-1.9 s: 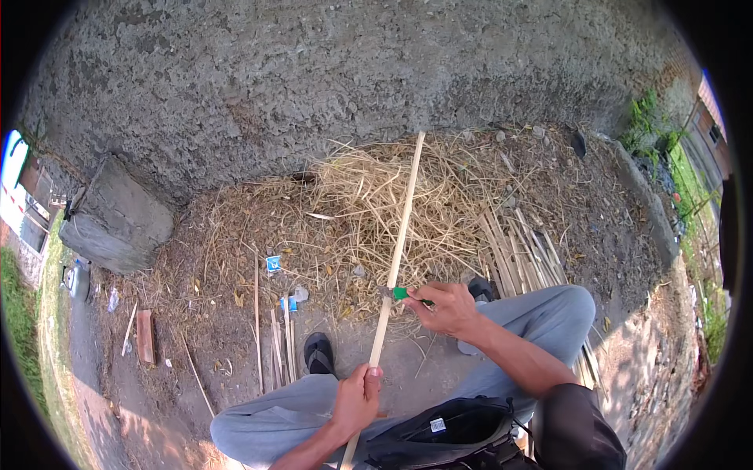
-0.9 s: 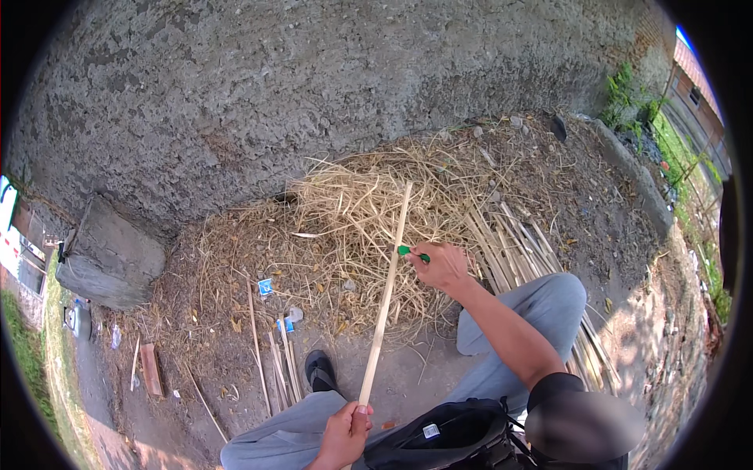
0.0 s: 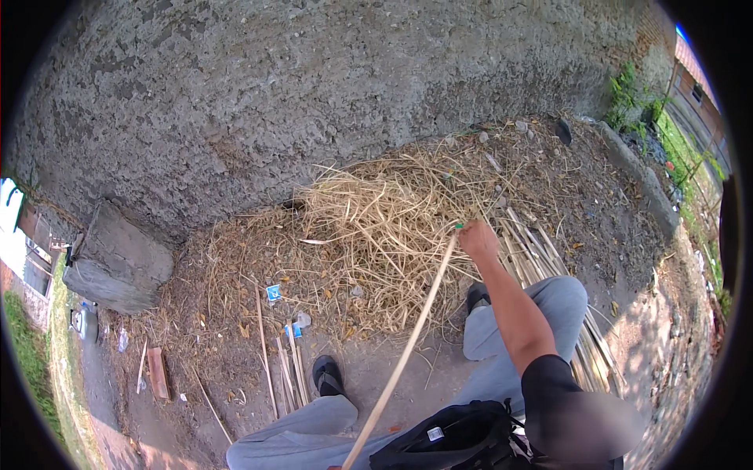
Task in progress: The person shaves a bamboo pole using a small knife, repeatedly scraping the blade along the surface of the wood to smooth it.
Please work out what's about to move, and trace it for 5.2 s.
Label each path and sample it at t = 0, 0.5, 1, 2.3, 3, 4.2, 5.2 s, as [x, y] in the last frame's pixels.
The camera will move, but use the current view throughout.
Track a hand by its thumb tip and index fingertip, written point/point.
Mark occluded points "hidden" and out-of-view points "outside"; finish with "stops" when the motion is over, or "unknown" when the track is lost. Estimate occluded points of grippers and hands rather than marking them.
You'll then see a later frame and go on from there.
long bamboo strip: [405, 355] [343, 325] [377, 293] [377, 304] [399, 316] [394, 315] [390, 344]
green utility knife: [461, 227] [406, 240] [392, 305] [391, 328] [427, 264] [421, 272] [438, 243]
left hand: outside [319, 429]/[333, 441] [362, 378]/[369, 372] [370, 364]/[378, 381] [376, 389]/[380, 408] [369, 400]/[373, 417] [343, 467]/outside
right hand: [461, 229]/[466, 231] [408, 246]/[421, 250] [396, 314]/[403, 307] [396, 337]/[405, 331] [428, 271]/[436, 268] [425, 277]/[433, 275] [438, 249]/[448, 251]

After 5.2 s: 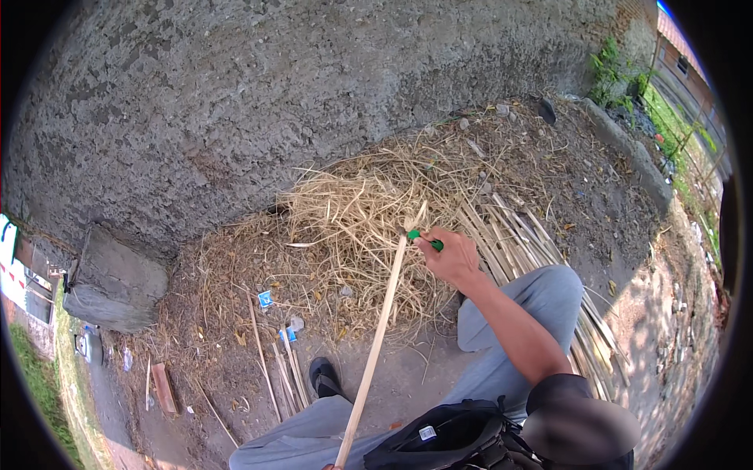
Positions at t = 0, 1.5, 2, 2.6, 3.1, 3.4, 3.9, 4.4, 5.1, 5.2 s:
long bamboo strip: [376, 343] [350, 361] [350, 365] [277, 412] [221, 330] [267, 150] [433, 178] [389, 263] [396, 293] [397, 286]
green utility knife: [419, 239] [400, 254] [388, 276] [371, 328] [387, 304] [402, 287] [409, 285] [467, 250] [465, 261] [466, 258]
left hand: [338, 469]/outside outside outside [256, 431]/[256, 434] [227, 342]/[213, 329] [318, 348]/[288, 326] [380, 347]/[368, 338] [276, 358]/[268, 355] [286, 378]/[275, 378] [288, 376]/[275, 376]
right hand: [418, 244]/[429, 246] [403, 259]/[407, 266] [390, 281]/[400, 280] [374, 344]/[373, 311] [380, 313]/[380, 301] [378, 302]/[382, 300] [389, 285]/[380, 284] [486, 197]/[461, 201] [479, 216]/[462, 231] [479, 214]/[462, 228]

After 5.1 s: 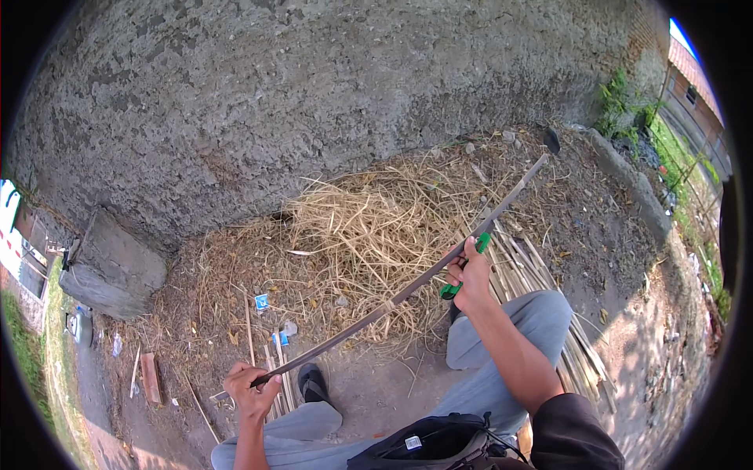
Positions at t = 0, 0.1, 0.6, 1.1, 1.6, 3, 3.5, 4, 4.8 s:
long bamboo strip: [388, 305] [390, 299] [363, 311] [345, 290] [354, 319] [397, 315] [354, 308] [356, 306] [360, 304]
green utility knife: [456, 280] [457, 277] [440, 280] [407, 256] [359, 351] [428, 251] [364, 350] [363, 362] [398, 299]
left hand: [277, 378]/[266, 377] [278, 376]/[266, 375] [326, 361]/[304, 341] [298, 333]/[294, 322] [339, 365]/[351, 367] [365, 399]/[373, 404] [342, 372]/[356, 380] [348, 374]/[359, 380] [348, 381]/[356, 385]
right hand: [472, 238]/[455, 251] [473, 236]/[455, 249] [436, 254]/[424, 266] [403, 265]/[402, 253] [363, 361]/[361, 346] [420, 266]/[424, 266] [363, 358]/[365, 345] [364, 369]/[366, 356] [394, 303]/[398, 296]

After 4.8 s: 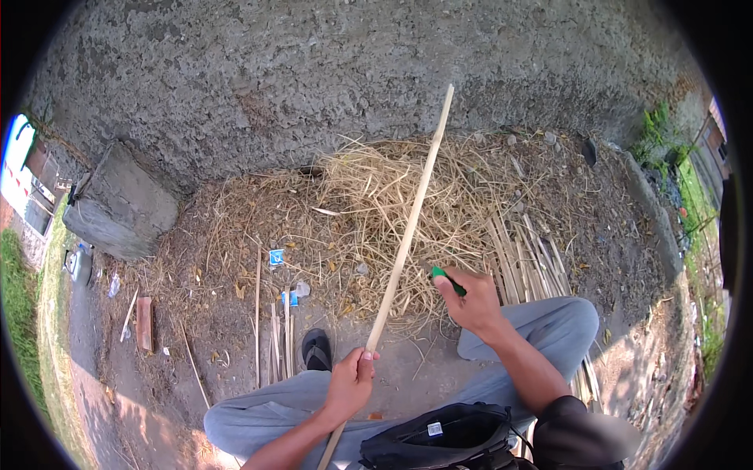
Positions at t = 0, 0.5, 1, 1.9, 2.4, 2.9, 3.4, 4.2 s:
long bamboo strip: [397, 275] [397, 276] [422, 291] [225, 176] [486, 193] [439, 249] [388, 271] [383, 284]
green utility knife: [442, 276] [405, 305] [469, 232] [425, 257] [471, 227] [453, 261] [423, 269] [396, 299]
left hand: [371, 356]/[377, 361] [376, 359]/[378, 363] [347, 407]/[348, 405] [183, 300]/[131, 264] [387, 275]/[374, 269] [335, 372]/[327, 354] [363, 341]/[373, 346] [363, 350]/[369, 359]
right hand: [439, 279]/[441, 272] [402, 318]/[405, 305] [468, 234]/[470, 233] [415, 260]/[413, 248] [448, 222]/[437, 221] [426, 258]/[420, 267] [420, 291]/[424, 263] [398, 314]/[399, 299]

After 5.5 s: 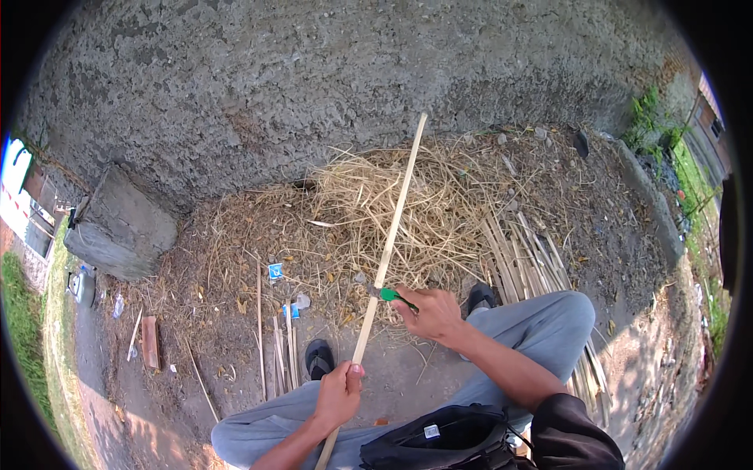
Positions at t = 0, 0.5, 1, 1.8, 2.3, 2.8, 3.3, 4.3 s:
long bamboo strip: [376, 291] [375, 290] [390, 285] [381, 298] [378, 296] [377, 286] [377, 292] [378, 297]
green utility knife: [392, 295] [394, 292] [393, 297] [409, 270] [397, 286] [380, 321] [395, 288] [400, 283]
right hand: [395, 305]/[398, 291] [394, 311]/[396, 295] [404, 298]/[406, 285] [405, 289]/[409, 277] [397, 302]/[400, 288] [392, 319]/[393, 305] [395, 305]/[399, 291] [400, 300]/[401, 285]

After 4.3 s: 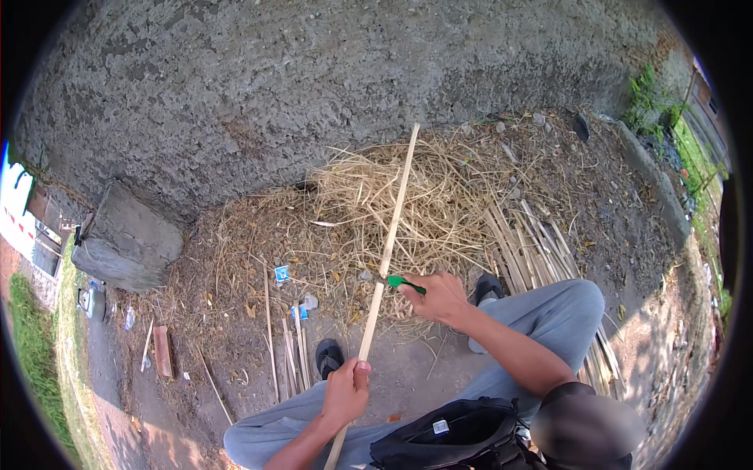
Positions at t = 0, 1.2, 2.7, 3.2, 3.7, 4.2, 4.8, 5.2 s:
long bamboo strip: [378, 296] [380, 280] [396, 286] [392, 290] [378, 287] [408, 290] [417, 274] [411, 287]
green utility knife: [399, 282] [393, 295] [416, 257] [413, 231] [397, 223] [450, 190] [456, 193] [491, 168]
left hand: [361, 367]/[363, 375] [361, 364]/[365, 372] [388, 347]/[393, 356] [393, 328]/[398, 338] [381, 324]/[388, 334] [387, 360]/[393, 370] [376, 382]/[379, 385] [345, 428]/[347, 436]
right hand: [399, 298]/[401, 284] [398, 306]/[400, 289] [433, 261]/[436, 259] [429, 231]/[431, 233] [413, 220]/[416, 223] [465, 188]/[466, 189] [471, 200]/[472, 203] [501, 182]/[502, 182]

